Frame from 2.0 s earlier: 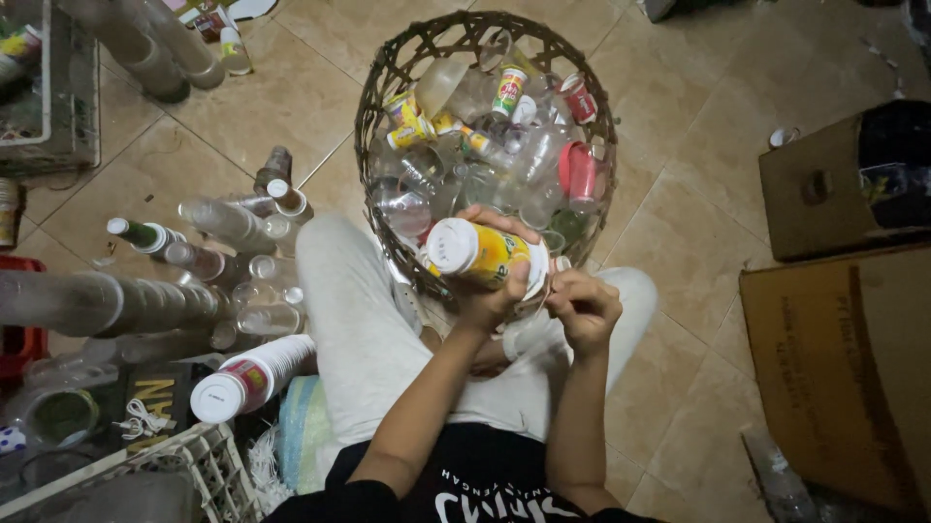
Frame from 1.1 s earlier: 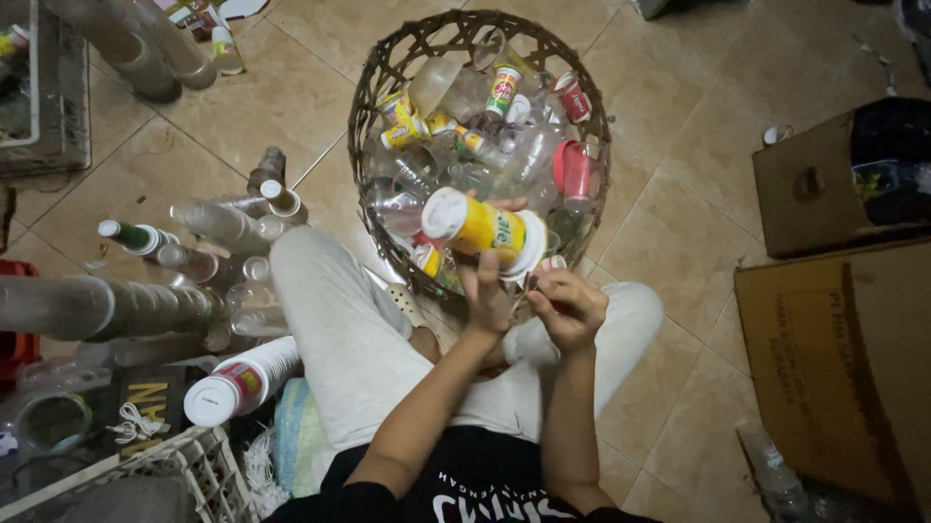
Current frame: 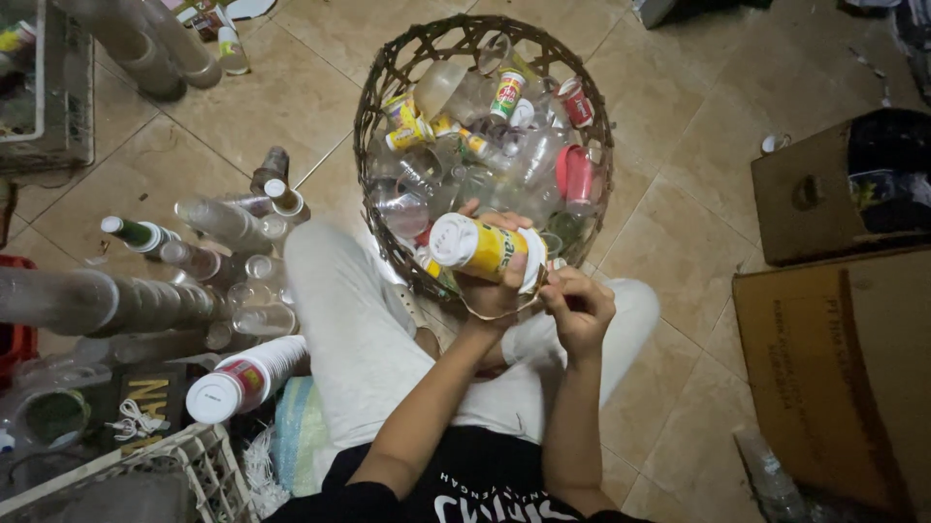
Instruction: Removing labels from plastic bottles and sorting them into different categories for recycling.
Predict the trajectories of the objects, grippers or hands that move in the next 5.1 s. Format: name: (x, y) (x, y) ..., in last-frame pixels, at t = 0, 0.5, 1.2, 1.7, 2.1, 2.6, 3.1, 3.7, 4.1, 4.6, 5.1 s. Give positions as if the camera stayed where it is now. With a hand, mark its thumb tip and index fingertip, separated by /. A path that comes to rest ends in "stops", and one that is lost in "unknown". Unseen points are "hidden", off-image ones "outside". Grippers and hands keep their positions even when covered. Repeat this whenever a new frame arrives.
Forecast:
yellow and white plastic cup: (487, 251) (502, 256) (494, 226) (472, 247) (470, 244) (480, 244) (485, 249) (489, 254) (495, 227) (471, 259) (464, 258)
small red-handled cutter: (563, 292) (575, 292) (560, 292) (552, 301) (549, 299) (563, 294) (561, 293) (568, 297) (559, 290) (545, 298) (538, 302)
left hand: (524, 251)/(475, 201) (537, 266)/(505, 205) (524, 253)/(494, 200) (516, 244)/(467, 210) (507, 243)/(465, 207) (522, 246)/(479, 208) (522, 250)/(482, 210) (527, 271)/(493, 210) (531, 269)/(484, 194) (507, 257)/(442, 222) (500, 252)/(440, 215)
right hand: (546, 285)/(557, 291) (561, 286)/(565, 291) (539, 290)/(555, 291) (528, 290)/(544, 294) (523, 296)/(538, 296) (545, 286)/(552, 292) (539, 289)/(548, 293) (549, 294)/(554, 300) (543, 279)/(553, 286) (519, 290)/(535, 295) (515, 297)/(529, 298)

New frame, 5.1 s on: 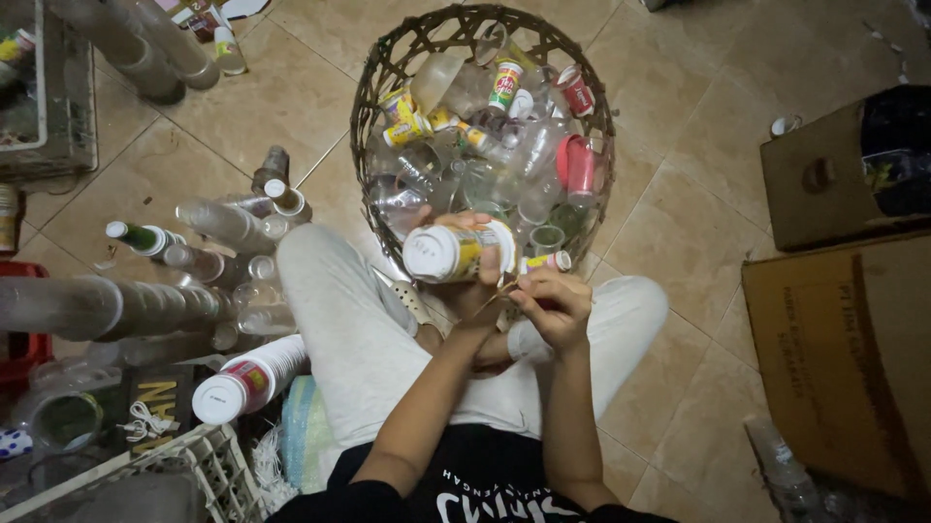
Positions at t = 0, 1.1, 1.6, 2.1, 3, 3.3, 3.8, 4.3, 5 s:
yellow and white plastic cup: (460, 253) (458, 238) (459, 242) (455, 242) (478, 244) (472, 238) (481, 237) (487, 220) (473, 229)
small red-handled cutter: (537, 295) (542, 293) (538, 291) (539, 286) (551, 285) (550, 286) (562, 281) stops
left hand: (495, 246)/(435, 210) (488, 237)/(450, 200) (491, 235)/(447, 203) (481, 236)/(437, 204) (512, 250)/(467, 205) (506, 244)/(463, 198) (513, 241)/(470, 198) (522, 226)/(476, 198) (504, 229)/(469, 211)
right hand: (514, 291)/(528, 291) (519, 284)/(531, 285) (513, 280)/(524, 283) (515, 276)/(528, 276) (531, 276)/(540, 280) (529, 279)/(541, 283) (539, 272)/(548, 270) (529, 263)/(577, 229) (522, 266)/(566, 243)

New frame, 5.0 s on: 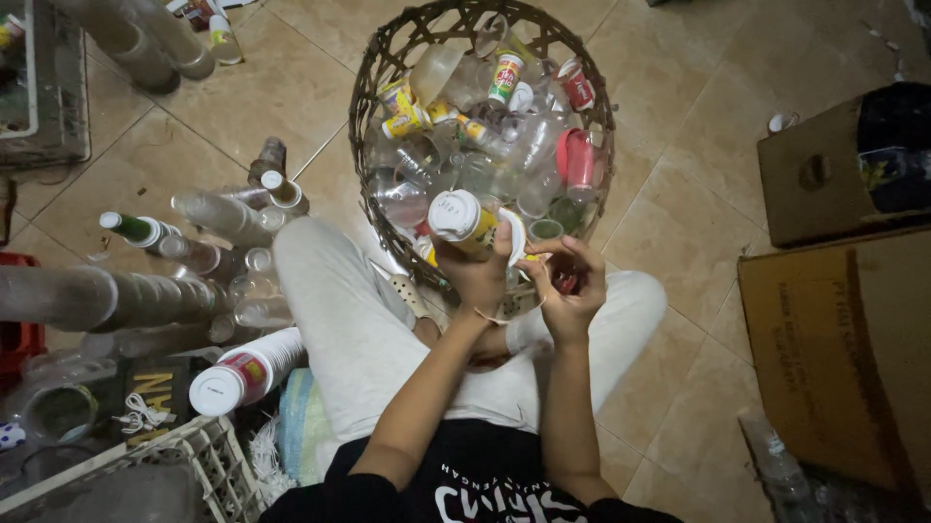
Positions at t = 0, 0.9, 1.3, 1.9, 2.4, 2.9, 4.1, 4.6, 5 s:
yellow and white plastic cup: (474, 225) (428, 207) (435, 209) (464, 225) (468, 250) (481, 257) (497, 264) (463, 193) (468, 208)
small red-handled cutter: (566, 276) (538, 283) (529, 251) (539, 287) (549, 287) (563, 291) (566, 281) (562, 313) (559, 252)
left hand: (505, 225)/(470, 206) (456, 202)/(428, 188) (479, 219)/(439, 186) (495, 227)/(465, 189) (501, 245)/(465, 214) (526, 262)/(490, 223) (528, 287)/(520, 242) (428, 188)/(465, 171) (442, 189)/(470, 185)
right hand: (522, 262)/(568, 239) (507, 263)/(516, 225) (501, 247)/(533, 216) (514, 285)/(526, 273) (523, 284)/(532, 272) (539, 286)/(541, 263) (550, 282)/(544, 275) (508, 259)/(520, 279) (547, 246)/(550, 226)

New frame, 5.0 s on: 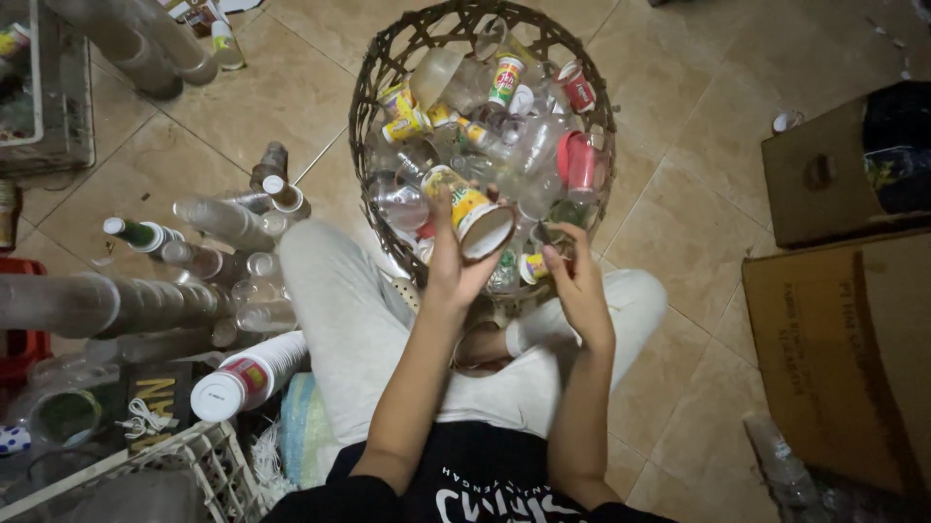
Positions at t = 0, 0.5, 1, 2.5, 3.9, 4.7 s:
yellow and white plastic cup: (468, 212) (473, 227) (489, 234) (500, 245) (504, 248) (511, 234)
small red-handled cutter: (560, 256) (549, 290) (570, 278) (575, 273) (579, 271) (547, 287)
left hand: (443, 193)/(471, 189) (459, 213)/(471, 188) (489, 215)/(495, 205) (488, 211)/(497, 217) (497, 215)/(506, 224) (522, 226)/(532, 221)
right hand: (548, 249)/(551, 229) (514, 286)/(523, 285) (536, 268)/(547, 268) (544, 273)/(549, 268) (547, 266)/(556, 261) (518, 285)/(530, 279)

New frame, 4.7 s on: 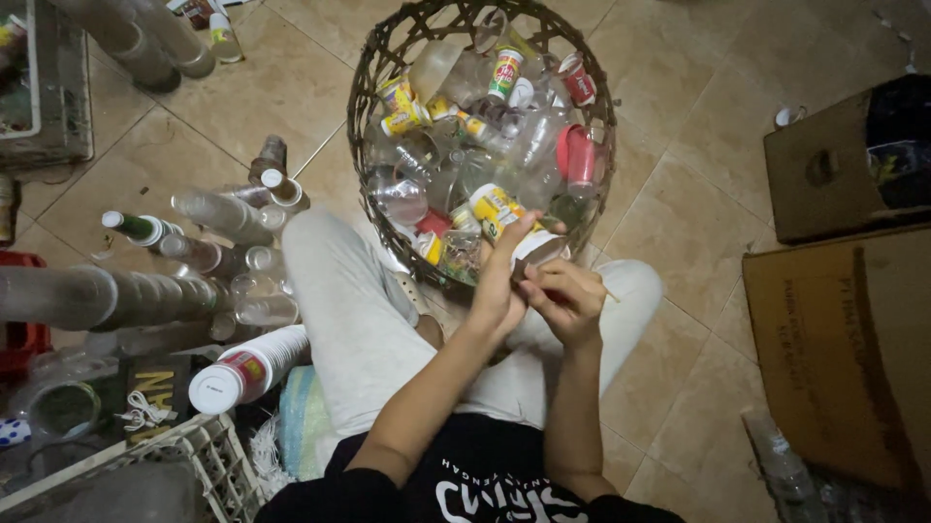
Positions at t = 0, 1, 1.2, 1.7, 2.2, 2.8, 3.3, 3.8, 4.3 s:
yellow and white plastic cup: (514, 230) (484, 235) (477, 243) (487, 258) (494, 250) (497, 240) (499, 244) (488, 236) (484, 233)
small red-handled cutter: (550, 283) (544, 289) (550, 289) (562, 292) (561, 292) (562, 284) (563, 271) (549, 262) (545, 254)
left hand: (526, 221)/(536, 217) (523, 232)/(498, 213) (517, 237)/(450, 203) (529, 252)/(462, 221) (532, 253)/(476, 206) (536, 249)/(477, 200) (538, 247)/(487, 205) (526, 241)/(477, 201) (525, 239)/(478, 199)
right hand: (521, 282)/(533, 275) (528, 281)/(536, 284) (528, 288)/(535, 287) (557, 291)/(561, 294) (546, 303)/(546, 302) (562, 281)/(563, 286) (555, 260)/(553, 264) (538, 259)/(538, 260) (537, 251)/(535, 257)

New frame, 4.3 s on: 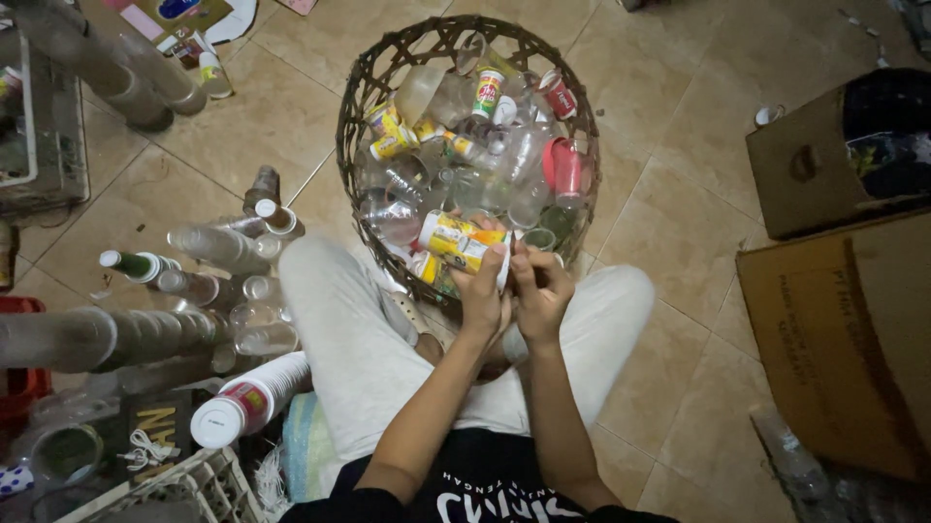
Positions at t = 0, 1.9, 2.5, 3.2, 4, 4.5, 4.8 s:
yellow and white plastic cup: (465, 245) (439, 235) (437, 230) (445, 260) (459, 251) stops
small red-handled cutter: (528, 261) hidden (505, 283) (527, 284) (526, 292) (528, 288) (530, 285)
left hand: (504, 248)/(457, 212) (433, 222)/(440, 210) (447, 222)/(447, 209) (486, 244)/(419, 220) (497, 255)/(446, 214) stops

